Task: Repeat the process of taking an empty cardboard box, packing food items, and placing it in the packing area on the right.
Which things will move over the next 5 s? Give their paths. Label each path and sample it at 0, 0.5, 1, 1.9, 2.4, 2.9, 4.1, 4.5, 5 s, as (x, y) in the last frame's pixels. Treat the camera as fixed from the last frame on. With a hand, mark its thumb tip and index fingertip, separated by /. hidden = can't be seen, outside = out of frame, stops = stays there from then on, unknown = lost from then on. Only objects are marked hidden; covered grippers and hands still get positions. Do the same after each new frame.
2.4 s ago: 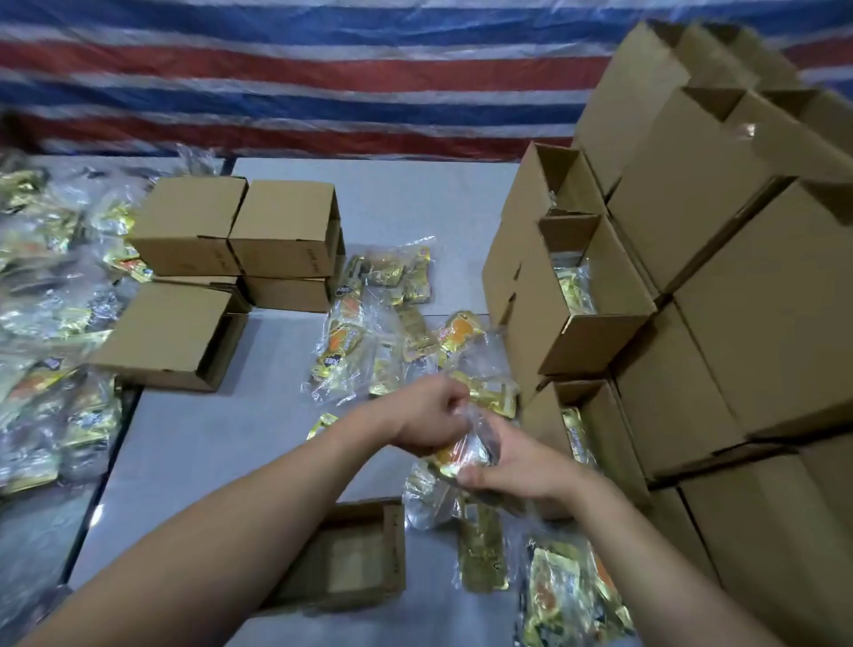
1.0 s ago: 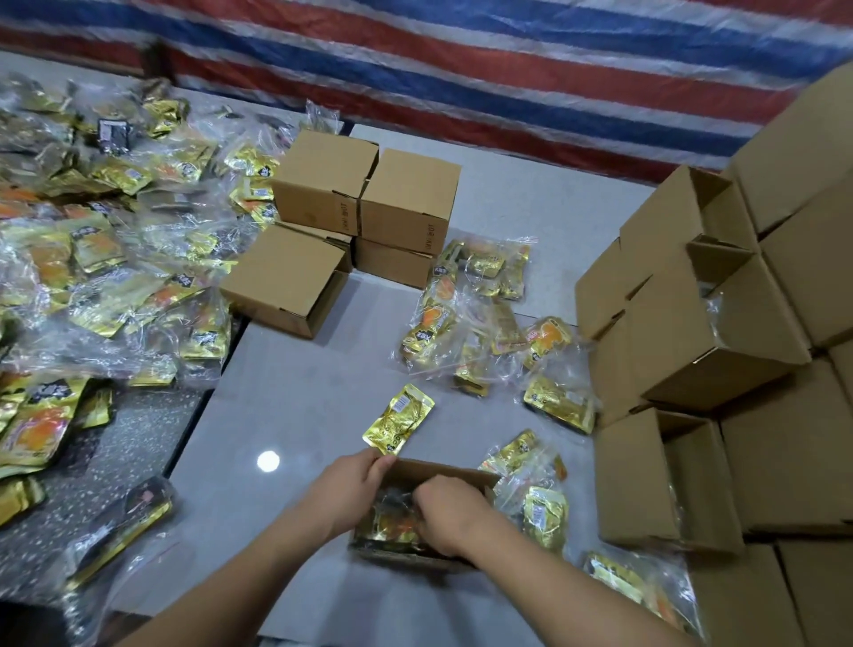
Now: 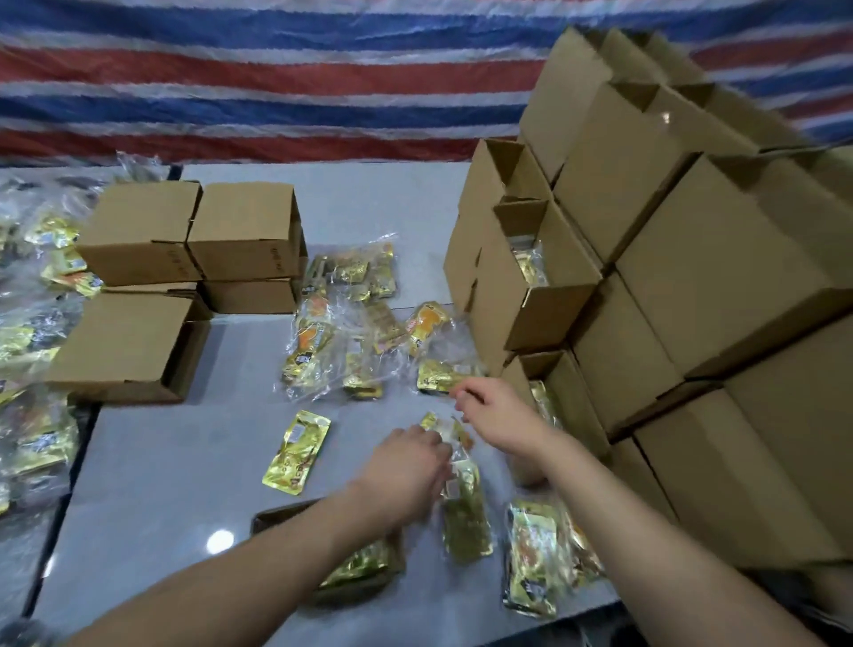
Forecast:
small cardboard box: (333, 558) (333, 558) (333, 558) (333, 558) (314, 551) (327, 538) (361, 382) (488, 152) (560, 68)
clear bag of gold snack packets: (533, 556) (531, 572) (566, 543) (379, 348) (279, 556) (306, 553) (360, 387) (482, 123) (558, 32)
left hand: (449, 462)/(441, 459) outside (551, 556)/(574, 517) (369, 335)/(348, 311) (270, 509)/(284, 518) (281, 501)/(293, 517) (329, 378)/(286, 381) (454, 128)/(459, 144) (536, 40)/(537, 59)
right hand: (458, 392)/(450, 405) (487, 388)/(481, 405) (492, 363)/(490, 380) (367, 325)/(353, 338) (297, 562)/(298, 543) (327, 572)/(320, 533) (402, 377)/(396, 375) (528, 132)/(523, 131) (593, 37)/(595, 23)

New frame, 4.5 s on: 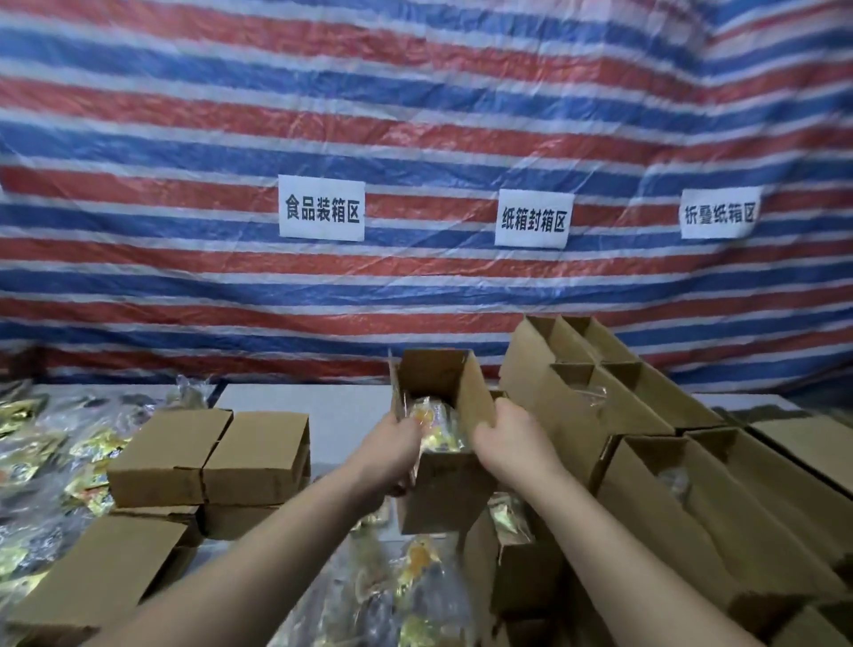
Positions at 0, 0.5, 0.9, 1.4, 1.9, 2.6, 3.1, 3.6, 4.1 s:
small cardboard box: (443, 440) (504, 368) (506, 376) (505, 387) (503, 387) (491, 383) (504, 383) stops
clear bag of gold snack packets: (435, 424) (497, 350) (503, 356) (506, 365) (497, 361) (486, 358) (496, 357) stops
left hand: (420, 418)/(427, 424) (490, 344)/(495, 351) (496, 353)/(495, 358) (498, 353)/(488, 361) (488, 336)/(471, 356) (478, 361)/(485, 372) (486, 357)/(493, 370) (500, 347)/(486, 365) (491, 354)/(493, 365)
right hand: (478, 419)/(477, 415) (530, 344)/(531, 334) (533, 347)/(534, 332) (531, 358)/(540, 354) (530, 341)/(537, 344) (514, 351)/(515, 343) (535, 357)/(531, 347) (535, 357)/(534, 348) (544, 358)/(540, 349)

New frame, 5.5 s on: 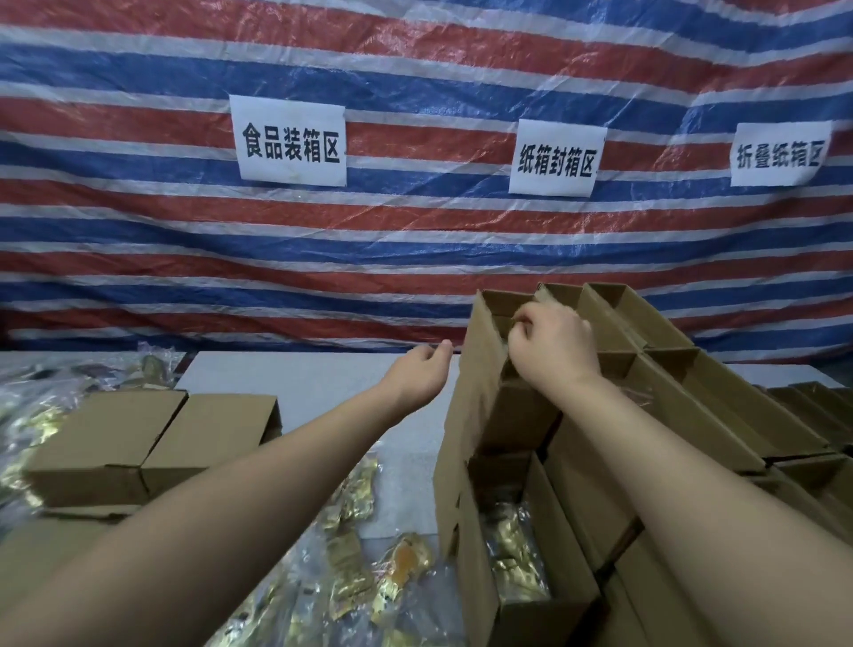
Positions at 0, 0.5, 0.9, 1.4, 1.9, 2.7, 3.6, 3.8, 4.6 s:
small cardboard box: (213, 438) (198, 441) (213, 441) (262, 473) outside outside outside hidden hidden
left hand: (445, 335)/(443, 349) (206, 456)/(188, 443) (260, 464)/(230, 434) (202, 435)/(223, 431) outside outside outside outside outside
right hand: (516, 317)/(513, 318) (284, 395)/(288, 381) (284, 452)/(291, 430) (286, 420)/(292, 371) outside outside outside outside outside/(376, 636)

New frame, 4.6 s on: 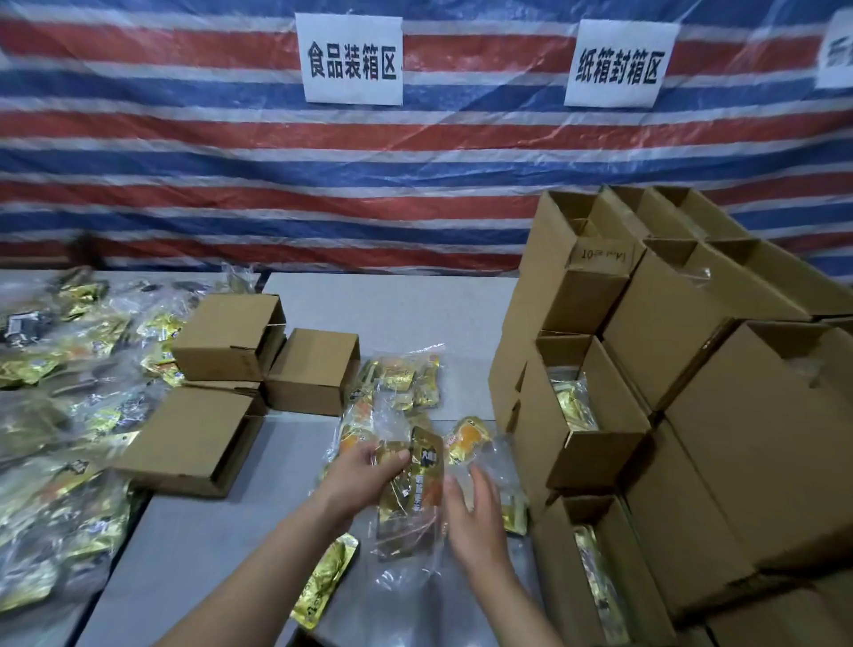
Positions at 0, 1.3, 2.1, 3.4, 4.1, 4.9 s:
clear bag of gold snack packets: (408, 496) outside outside outside hidden hidden
clear bag of gold snack packets: (509, 507) (509, 507) (509, 507) (509, 507) (469, 529) (469, 426)
left hand: (411, 455)/(410, 467) outside (306, 629)/(318, 633) (369, 595)/(357, 630) (478, 556)/(475, 484) (487, 471)/(469, 413)
right hand: (443, 469)/(467, 457) outside outside (402, 603)/(415, 583) (495, 566)/(493, 558) (488, 434)/(476, 431)

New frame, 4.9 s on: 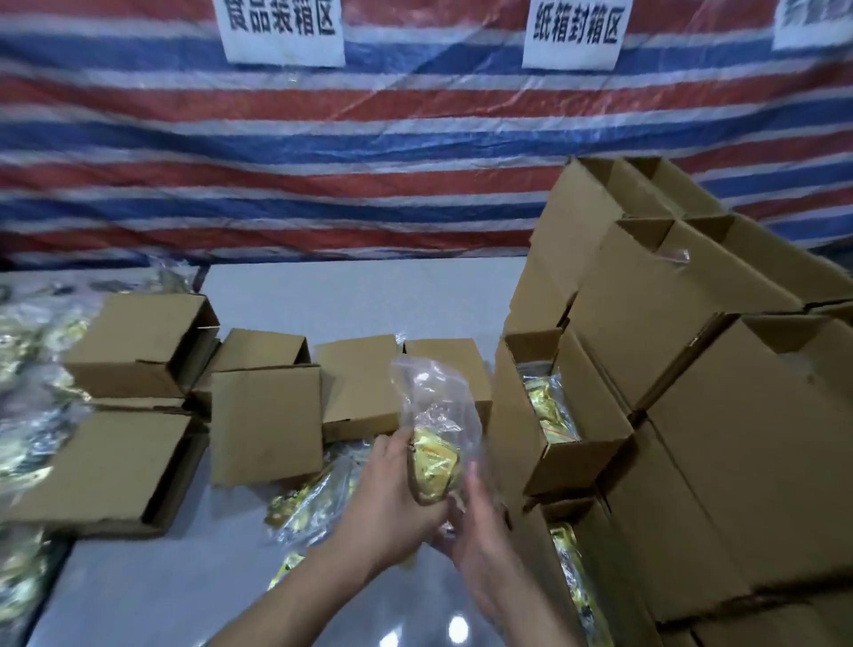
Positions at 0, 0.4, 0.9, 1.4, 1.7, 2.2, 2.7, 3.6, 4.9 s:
small cardboard box: hidden outside outside outside outside outside outside (470, 569) (603, 540)
clear bag of gold snack packets: (435, 447) (362, 473) outside outside outside outside outside (475, 588) (611, 542)
left hand: (458, 499)/(434, 430) (410, 496)/(383, 408) outside outside outside outside outside (442, 558)/(424, 520) (611, 502)/(571, 499)
right hand: (457, 458)/(444, 446) (364, 459)/(341, 435) outside outside outside outside outside (524, 614)/(518, 601) (662, 575)/(668, 543)

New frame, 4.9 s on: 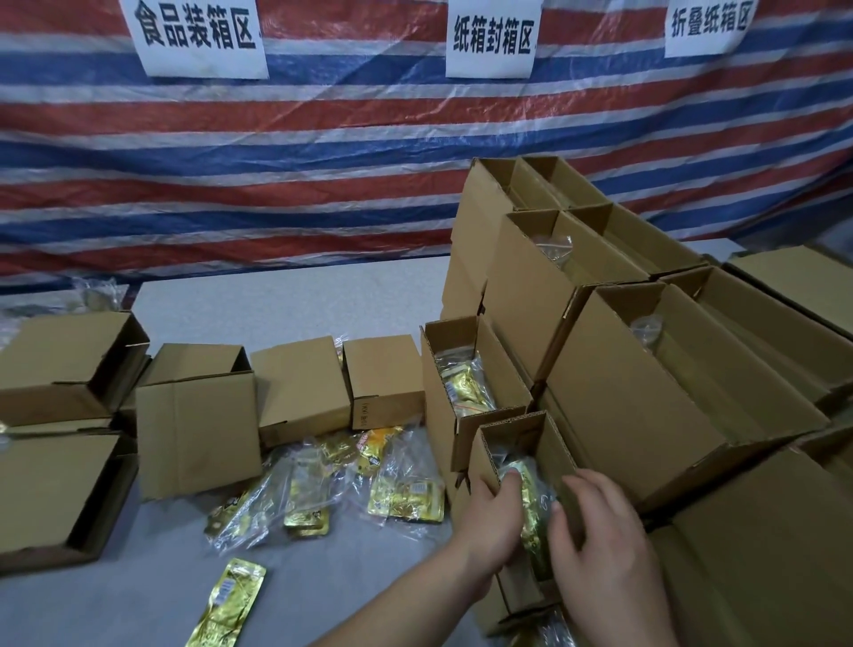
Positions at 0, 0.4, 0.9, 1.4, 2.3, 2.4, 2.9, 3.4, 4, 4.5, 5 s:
small cardboard box: (199, 434) (199, 434) (191, 439) (202, 437) (213, 426) (214, 425) (213, 425) (211, 427) (212, 424) (202, 427) (162, 420)
small cardboard box: (526, 504) (488, 375) stops
small cardboard box: (301, 388) (301, 388) (301, 388) (301, 388) (301, 388) (301, 388) (301, 388) (301, 388) (301, 388) (312, 380) (321, 378)
small cardboard box: (385, 380) (385, 380) (383, 366) (388, 371) (401, 363) (401, 363) (412, 363) (408, 364) (407, 339) stops
clear bag of gold snack packets: (529, 504) (448, 357) stops
left hand: (510, 462)/(485, 467) (379, 458)/(394, 470) (188, 440)/(130, 453) (172, 419)/(166, 422) (194, 397)/(196, 399) (194, 398)/(196, 399) (194, 400)/(193, 399) (194, 401)/(193, 400) (199, 406)/(199, 408) (198, 416)/(204, 417) (164, 411)/(174, 421)
right hand: (553, 519)/(557, 491) (418, 467)/(413, 462) (350, 401)/(343, 391) (354, 373)/(353, 383) (378, 378)/(391, 375) (383, 384)/(388, 382) (428, 344)/(431, 343) (396, 362)/(407, 355) (372, 334)/(376, 331) (256, 369)/(245, 370) (279, 377)/(282, 376)

